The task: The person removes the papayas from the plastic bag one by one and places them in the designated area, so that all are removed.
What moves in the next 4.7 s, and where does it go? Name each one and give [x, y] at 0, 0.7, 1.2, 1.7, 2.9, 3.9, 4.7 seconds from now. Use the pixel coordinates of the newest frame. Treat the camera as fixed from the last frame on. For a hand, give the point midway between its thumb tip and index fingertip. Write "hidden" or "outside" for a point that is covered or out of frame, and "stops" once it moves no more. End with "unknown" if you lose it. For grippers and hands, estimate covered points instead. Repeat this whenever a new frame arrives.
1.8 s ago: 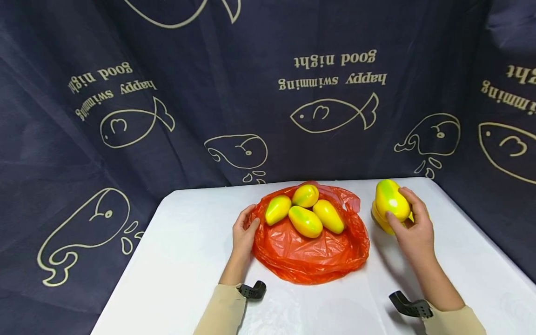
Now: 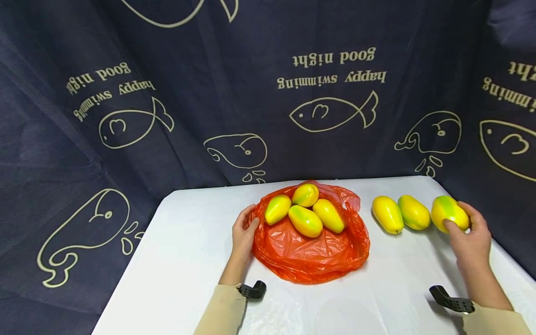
yellow-green papaya: [450, 215] [449, 223] [445, 227] stops
right hand: [458, 212] [457, 216] [453, 220] [453, 221] [450, 207] [400, 199] [355, 205]

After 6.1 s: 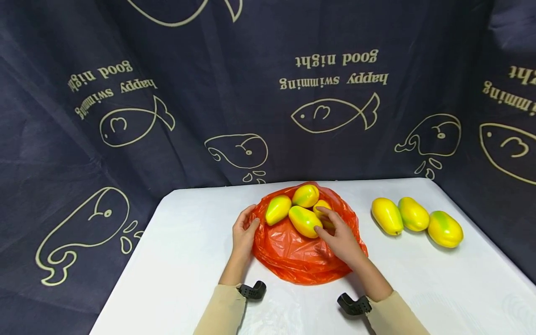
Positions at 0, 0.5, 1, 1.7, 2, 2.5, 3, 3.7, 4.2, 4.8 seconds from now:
long yellow-green papaya: [306, 222] [303, 221] [302, 222] [302, 222] [302, 222] [304, 221] [312, 219] [337, 217] [360, 218] [389, 225]
right hand: [317, 218] [311, 220] [307, 222] [306, 222] [307, 222] [309, 222] [318, 220] [344, 220] [368, 220] [398, 229]

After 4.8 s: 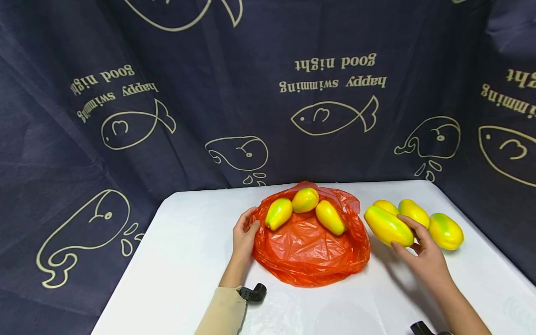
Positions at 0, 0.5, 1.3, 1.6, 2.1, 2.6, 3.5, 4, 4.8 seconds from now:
long yellow-green papaya: [389, 227] [413, 237] [427, 252] stops
right hand: [398, 231] [423, 239] [439, 249] [439, 249] [441, 248] [442, 242] [382, 209] [365, 202] [350, 207]

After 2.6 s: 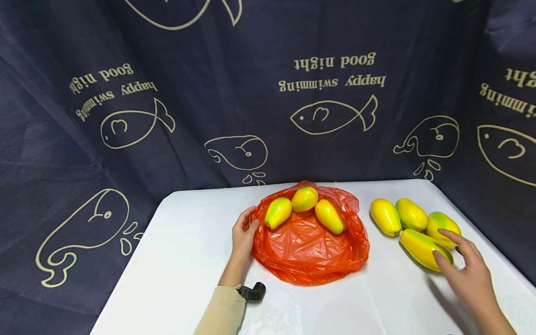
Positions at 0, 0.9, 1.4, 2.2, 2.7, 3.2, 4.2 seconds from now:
left hand: [257, 214] [257, 214] [257, 215] [257, 215] [257, 215] [255, 214] [265, 201]
right hand: [441, 240] [381, 208] [364, 201] [349, 206] [350, 209] stops

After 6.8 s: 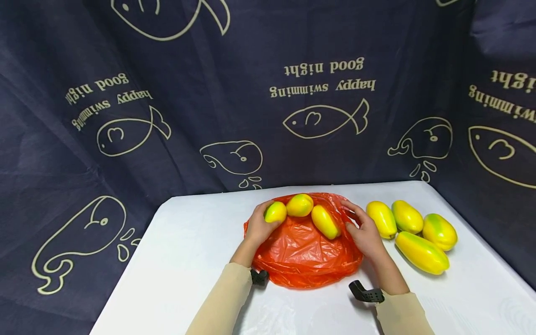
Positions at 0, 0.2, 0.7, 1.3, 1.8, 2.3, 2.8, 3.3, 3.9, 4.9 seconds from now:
yellow-green papaya: [275, 214] [274, 213] [273, 210] [265, 203] [250, 199] [237, 201] [226, 209] [224, 213] [224, 218] [223, 219]
left hand: [277, 211] [276, 210] [275, 207] [266, 200] [250, 196] [236, 198] [224, 204] [223, 209] stops

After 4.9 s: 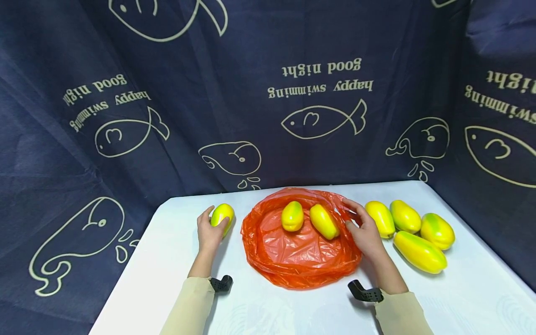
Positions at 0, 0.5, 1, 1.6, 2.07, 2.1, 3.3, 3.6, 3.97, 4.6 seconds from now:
left hand: [220, 213] [223, 205] [227, 196] [259, 191] [277, 196] [278, 197] [293, 212] stops

